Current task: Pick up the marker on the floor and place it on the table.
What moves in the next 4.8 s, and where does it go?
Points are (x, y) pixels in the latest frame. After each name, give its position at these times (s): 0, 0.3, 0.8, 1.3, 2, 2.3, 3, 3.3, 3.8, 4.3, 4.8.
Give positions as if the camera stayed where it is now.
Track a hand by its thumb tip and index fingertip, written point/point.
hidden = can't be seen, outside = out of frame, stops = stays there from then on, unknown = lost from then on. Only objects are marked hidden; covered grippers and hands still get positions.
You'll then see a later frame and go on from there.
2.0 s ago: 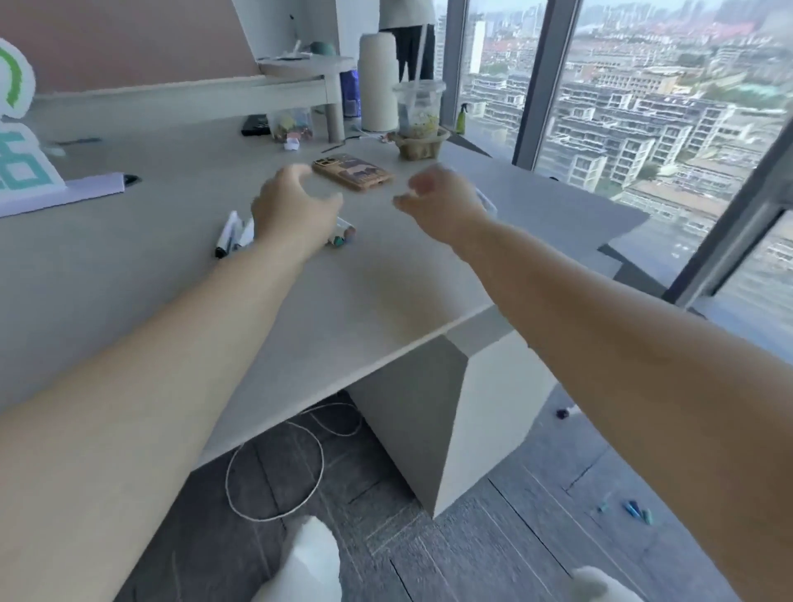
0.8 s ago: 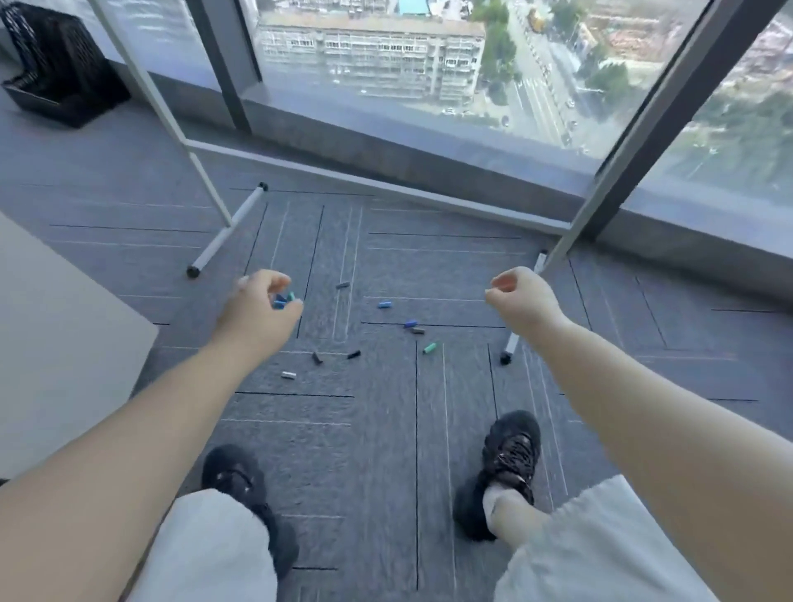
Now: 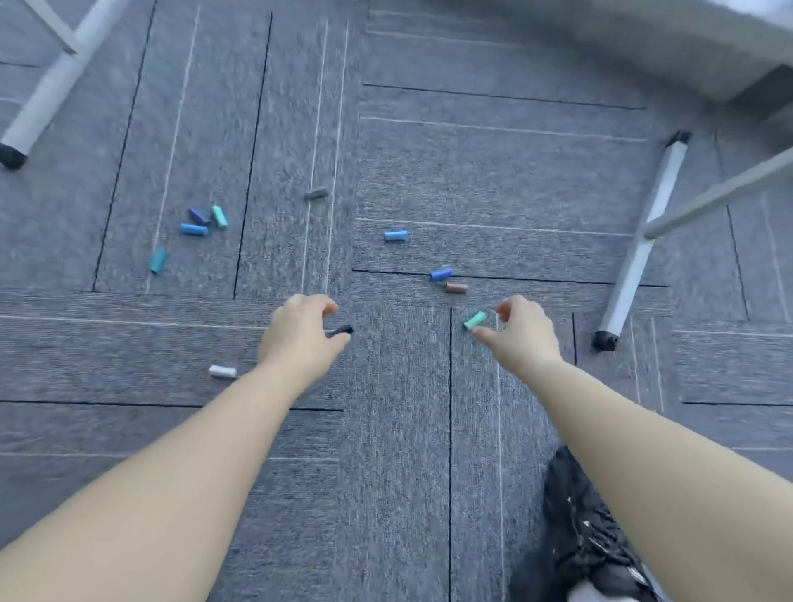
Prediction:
black cap: (341, 330) (342, 323) (345, 311) hidden hidden hidden hidden hidden hidden hidden hidden
green cap: (475, 320) (479, 317) (470, 290) hidden hidden hidden hidden hidden hidden hidden hidden
dark brown cap: (273, 341) (273, 341) (273, 341) (273, 341) (237, 329) (191, 354) hidden hidden hidden hidden hidden
royal blue cap: (441, 274) (441, 274) (441, 274) (441, 274) hidden hidden (366, 281) hidden hidden hidden hidden
white cap: (223, 372) (223, 372) (223, 372) (223, 372) (223, 372) (223, 372) (224, 348) (236, 287) (214, 247) hidden hidden
teal cap: (157, 261) (157, 261) (157, 261) (157, 261) (157, 261) (157, 261) (157, 261) (157, 261) (157, 261) (163, 257) (162, 236)
gray cap: (316, 194) (316, 194) (316, 194) (316, 194) (316, 194) (316, 194) (316, 194) (316, 194) (316, 194) (315, 194) (238, 202)
left hand: (349, 330)/(334, 304) (368, 323)/(354, 299) (349, 307)/(349, 295) (301, 338)/(285, 314) (254, 326)/(238, 318) (204, 356)/(201, 332) (228, 341)/(217, 350) (236, 283)/(228, 291) (223, 235)/(219, 242) (167, 245)/(146, 248) (158, 227)/(146, 233)
right hand: (470, 324)/(498, 308) (460, 317)/(482, 301) (464, 295)/(465, 277) (440, 292)/(449, 289) (423, 262)/(435, 268) (355, 276)/(365, 279) (346, 278)/(357, 279) (389, 236)/(391, 224) (351, 210)/(360, 210) (310, 191)/(316, 184) (226, 199)/(235, 192)

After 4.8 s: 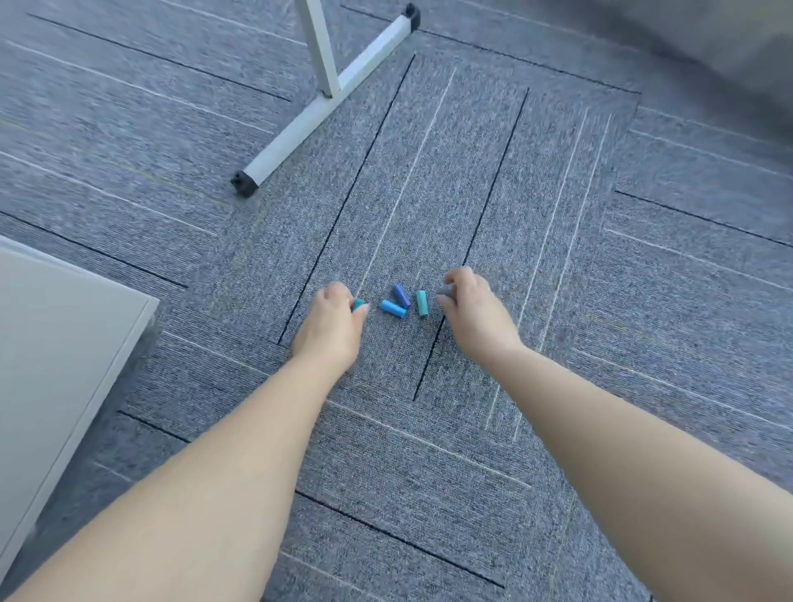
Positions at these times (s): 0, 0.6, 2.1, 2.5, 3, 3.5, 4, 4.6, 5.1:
mint cap: (423, 303) hidden outside hidden hidden hidden hidden hidden hidden
bright blue cap: (393, 308) (395, 305) (33, 70) hidden hidden hidden hidden hidden hidden
navy cap: (401, 295) (401, 295) outside hidden hidden hidden hidden hidden hidden
left hand: (364, 299)/(348, 301) (392, 306)/(381, 297) outside/(25, 58) unknown
right hand: (440, 290)/(447, 279) (428, 303)/(429, 294) outside unknown

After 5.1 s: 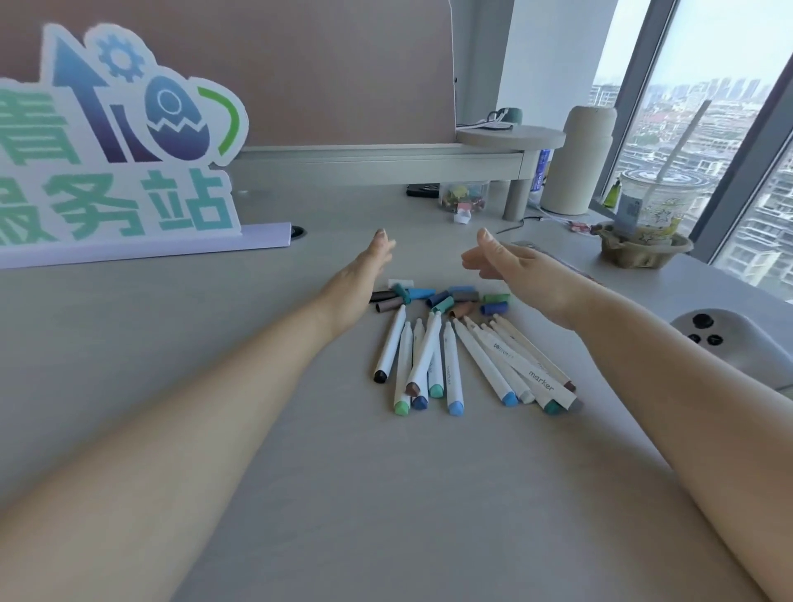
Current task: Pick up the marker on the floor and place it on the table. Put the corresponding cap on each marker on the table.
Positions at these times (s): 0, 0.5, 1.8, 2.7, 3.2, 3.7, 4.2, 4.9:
left hand: (377, 232)/(394, 239) (43, 424)/(54, 381) outside outside outside outside outside outside
right hand: (478, 229)/(459, 255) (212, 345)/(229, 332) outside outside outside outside outside outside

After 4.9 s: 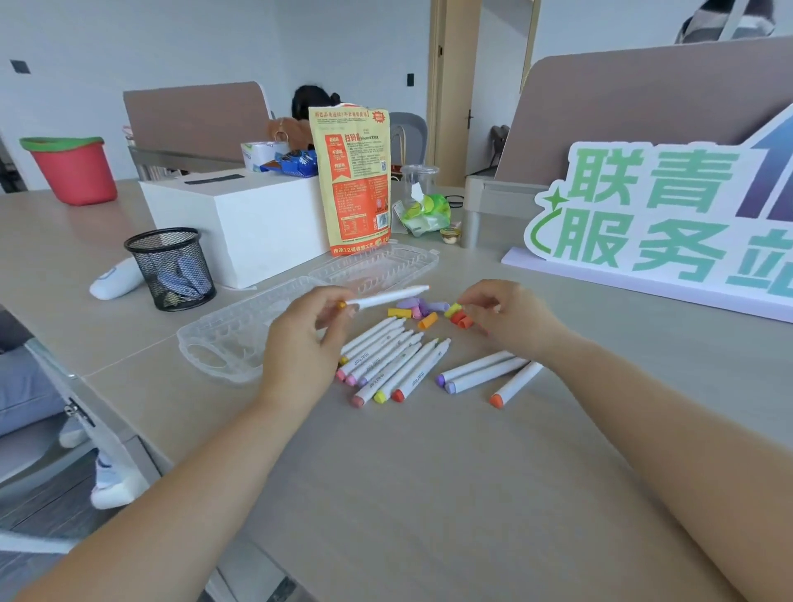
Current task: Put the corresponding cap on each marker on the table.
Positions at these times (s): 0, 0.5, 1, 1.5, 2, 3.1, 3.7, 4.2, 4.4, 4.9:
white marker with orange end: (385, 298) (377, 302) (389, 304) (390, 305) (386, 304) (385, 308) (397, 317) (431, 388) stops
orange cap: (428, 321) (431, 322) (459, 304) (451, 302) (449, 299) (441, 304) (449, 310) (468, 356) stops
left hand: (352, 308)/(359, 298) (353, 313)/(357, 299) (349, 315)/(353, 299) (353, 314)/(355, 300) (356, 318)/(352, 298) (356, 316)/(354, 304) (369, 326)/(365, 317) (405, 379)/(400, 367) (404, 381)/(401, 366) (398, 375)/(388, 363)
right hand: (468, 307)/(457, 305) (427, 319)/(426, 315) (454, 310)/(449, 303) (446, 304)/(437, 301) (440, 300)/(432, 297) (439, 301)/(429, 303) (446, 310)/(438, 312) (467, 328)/(458, 327) (481, 311)/(467, 315) (452, 300)/(449, 302)

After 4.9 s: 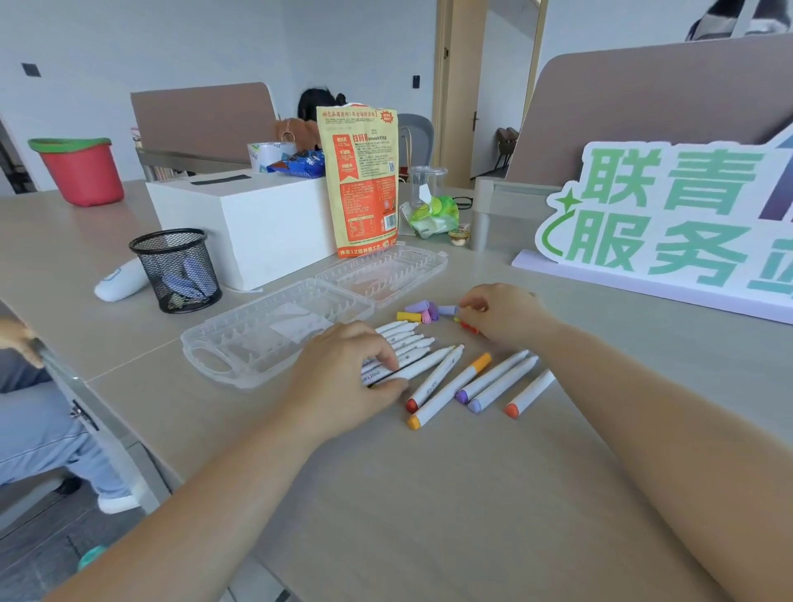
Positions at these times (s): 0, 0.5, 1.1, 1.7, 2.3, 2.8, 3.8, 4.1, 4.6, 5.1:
white marker with yellow end: (415, 369) (417, 338) (409, 339) (406, 329) (410, 338) (399, 353) (399, 378) stops
yellow cap: (476, 305) (488, 294) (488, 318) (479, 323) (474, 330) (452, 344) (444, 351) stops
white marker with dusty pink end: (389, 381) (389, 381) (389, 381) (389, 381) (389, 381) (389, 381) (389, 381) (389, 381) (386, 373) (395, 302)
left hand: (408, 381)/(398, 369) (397, 345)/(393, 343) (397, 344)/(394, 334) (388, 337)/(384, 324) (395, 347)/(394, 333) (395, 356)/(386, 354) (335, 344)/(351, 346) (355, 392)/(358, 369) (352, 378)/(358, 370) (355, 311)/(365, 300)
right hand: (463, 304)/(459, 305) (480, 301)/(479, 283) (487, 326)/(483, 310) (482, 327)/(467, 322) (473, 333)/(460, 325) (474, 328)/(453, 326) (510, 326)/(483, 332) (505, 328)/(485, 336) (527, 315)/(501, 317) (535, 308)/(522, 306)

